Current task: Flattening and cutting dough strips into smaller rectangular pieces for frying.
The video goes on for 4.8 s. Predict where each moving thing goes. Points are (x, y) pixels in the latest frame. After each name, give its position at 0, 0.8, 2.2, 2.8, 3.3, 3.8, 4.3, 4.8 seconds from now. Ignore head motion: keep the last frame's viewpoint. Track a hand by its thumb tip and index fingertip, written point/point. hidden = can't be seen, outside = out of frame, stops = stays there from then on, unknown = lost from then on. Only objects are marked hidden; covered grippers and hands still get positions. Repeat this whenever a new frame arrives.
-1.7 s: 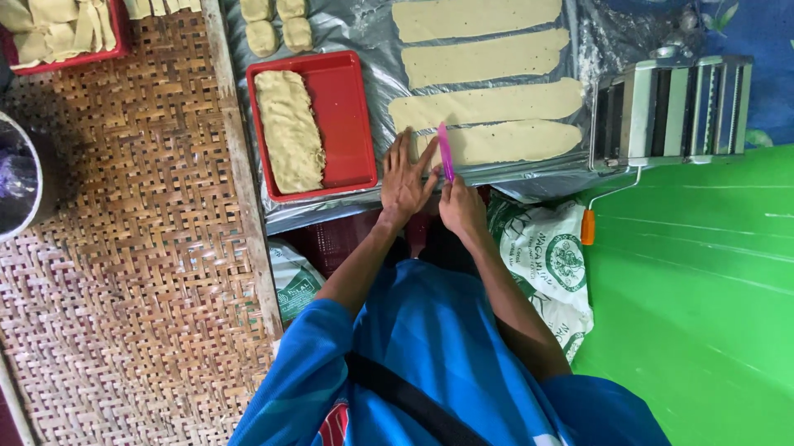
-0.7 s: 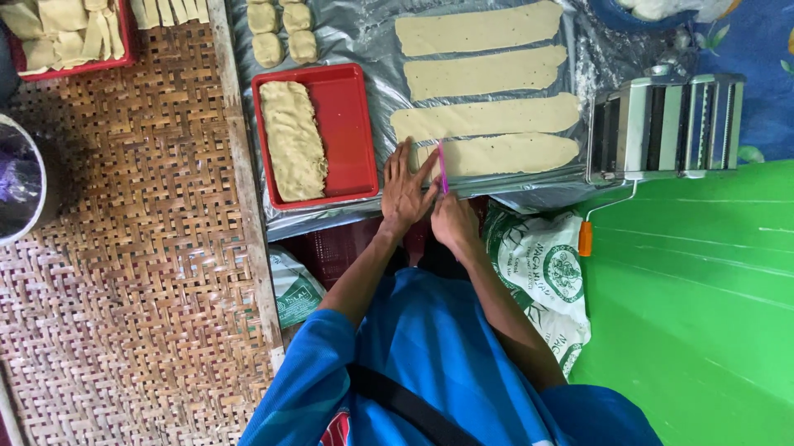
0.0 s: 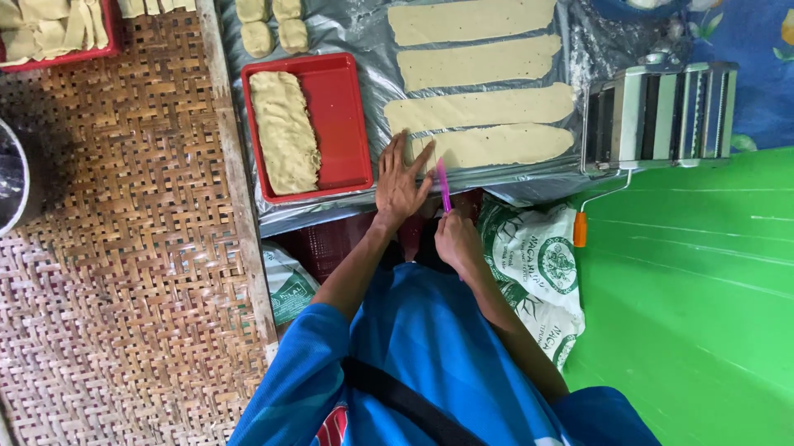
pink plastic knife: (444, 188) (449, 153) (447, 159) (452, 179) (460, 155) (454, 155) (451, 152) (448, 152)
left hand: (433, 171)/(433, 143) (441, 172)/(440, 140) (447, 178)/(439, 142) (446, 179)/(440, 144) (443, 176)/(439, 145) (446, 175)/(444, 144) (446, 180)/(442, 145) (446, 182)/(443, 146)
right hand: (443, 218)/(443, 225) (450, 179)/(454, 189) (445, 185)/(449, 192) (450, 209)/(449, 221) (461, 183)/(461, 192) (456, 181)/(458, 190) (455, 177)/(456, 186) (447, 180)/(450, 189)

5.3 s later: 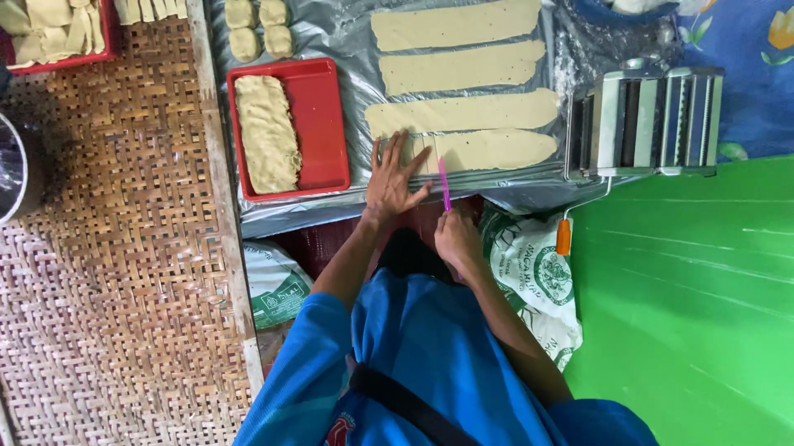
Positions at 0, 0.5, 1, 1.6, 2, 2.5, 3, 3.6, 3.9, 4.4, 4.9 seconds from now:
pink plastic knife: (444, 187) (439, 157) (450, 158) (451, 157) (450, 158) (454, 184) (451, 169) (464, 162) (459, 161) (455, 154) (453, 153)
left hand: (435, 186)/(431, 150) (434, 186)/(429, 151) (434, 200)/(440, 162) (435, 199)/(440, 162) (435, 199)/(439, 163) (435, 199)/(439, 162) (434, 198)/(435, 160) (434, 200)/(434, 159) (431, 182)/(433, 159) (449, 170)/(443, 143) (450, 170)/(444, 140)
right hand: (444, 215)/(444, 222) (437, 186)/(436, 193) (450, 186)/(452, 195) (451, 183)/(451, 194) (452, 182)/(452, 193) (455, 210)/(454, 221) (452, 198)/(451, 208) (462, 189)/(463, 194) (459, 190)/(462, 197) (456, 183)/(457, 192) (454, 180)/(456, 188)

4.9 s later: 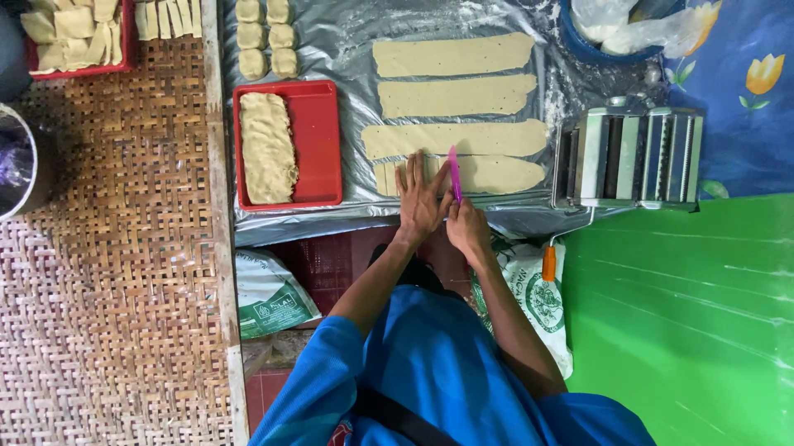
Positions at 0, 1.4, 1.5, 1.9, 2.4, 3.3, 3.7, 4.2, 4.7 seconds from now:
pink plastic knife: (455, 177) (466, 179) (469, 182) (467, 178) (464, 179) (470, 188) (485, 179) (481, 181) (481, 195)
left hand: (452, 194)/(448, 165) (450, 197)/(453, 178) (455, 197)/(459, 172) (457, 194)/(459, 166) (457, 191)/(459, 164) (458, 200)/(461, 167) (465, 205)/(467, 176) (470, 201)/(472, 171) (468, 199)/(471, 173)
right hand: (455, 203)/(457, 211) (463, 208)/(463, 216) (468, 208)/(469, 217) (468, 202)/(468, 212) (463, 208)/(462, 216) (468, 217)/(466, 226) (485, 204)/(485, 215) (478, 205)/(480, 218) (479, 221)/(479, 234)

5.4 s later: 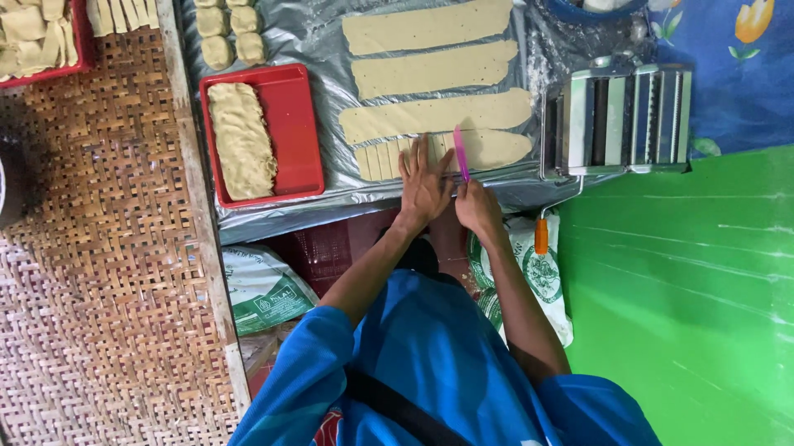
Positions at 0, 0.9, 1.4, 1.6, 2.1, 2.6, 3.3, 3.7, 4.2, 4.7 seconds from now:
pink plastic knife: (462, 157) (469, 165) (471, 163) (464, 162) (453, 158) (467, 192) (472, 167) (475, 165) stops
left hand: (451, 180)/(453, 151) (460, 184)/(461, 154) (460, 182)/(462, 151) (455, 185)/(453, 151) (437, 182)/(429, 154) (448, 182)/(443, 154) (456, 180)/(455, 152) (465, 184)/(466, 152) stops
right hand: (460, 185)/(463, 196) (471, 188)/(471, 196) (467, 188)/(471, 198) (464, 190)/(465, 197) (457, 184)/(456, 194) (466, 219)/(470, 229) (473, 198)/(474, 206) (474, 191)/(478, 203) stops

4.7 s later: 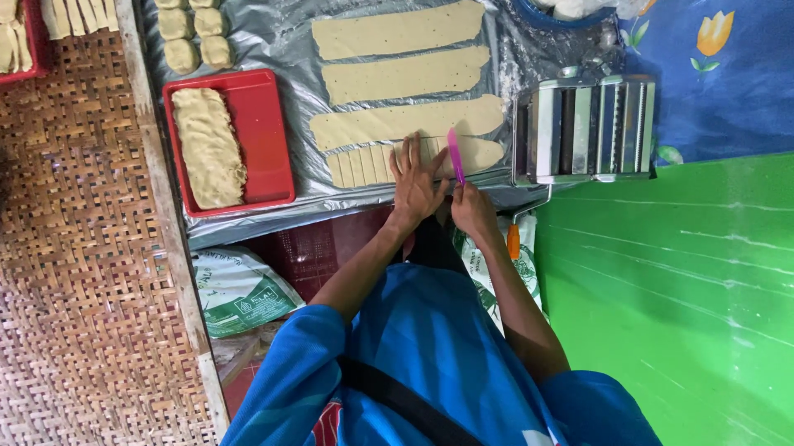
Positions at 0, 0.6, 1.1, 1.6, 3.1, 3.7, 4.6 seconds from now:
pink plastic knife: (455, 159) (456, 163) (468, 195) (458, 158) (465, 162) (469, 179) (473, 181)
right hand: (456, 185)/(457, 198) (455, 192)/(455, 206) (467, 221)/(467, 237) (457, 184)/(460, 199) (464, 187)/(469, 198) (469, 204)/(471, 214) (475, 209)/(476, 219)

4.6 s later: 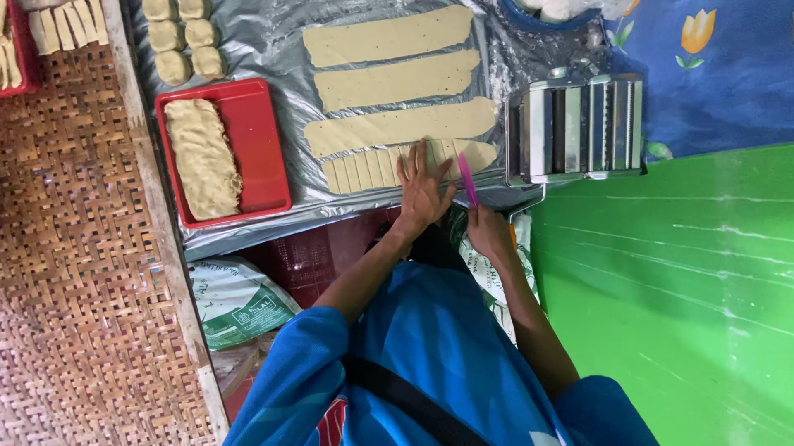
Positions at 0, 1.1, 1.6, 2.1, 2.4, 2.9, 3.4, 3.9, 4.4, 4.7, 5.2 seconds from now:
pink plastic knife: (468, 181) (474, 163) (471, 162) (474, 178) (470, 168) (476, 168) (490, 176) (482, 166) (479, 166) (484, 179) (489, 202)
left hand: (454, 187)/(451, 161) (460, 188)/(461, 160) (460, 190)/(461, 161) (462, 191)/(463, 163) (462, 192)/(462, 165) (463, 193)/(464, 165) (464, 193)/(468, 164) (466, 194)/(470, 167) (467, 193)/(470, 168) (467, 192)/(470, 165) (465, 166)/(472, 149)
right hand: (471, 208)/(473, 218) (475, 186)/(476, 199) (473, 187)/(474, 199) (475, 202)/(476, 214) (470, 192)/(471, 204) (478, 192)/(477, 206) (486, 203)/(484, 219) (480, 192)/(480, 206) (481, 192)/(482, 206) (486, 203)/(485, 217) (491, 227)/(491, 240)

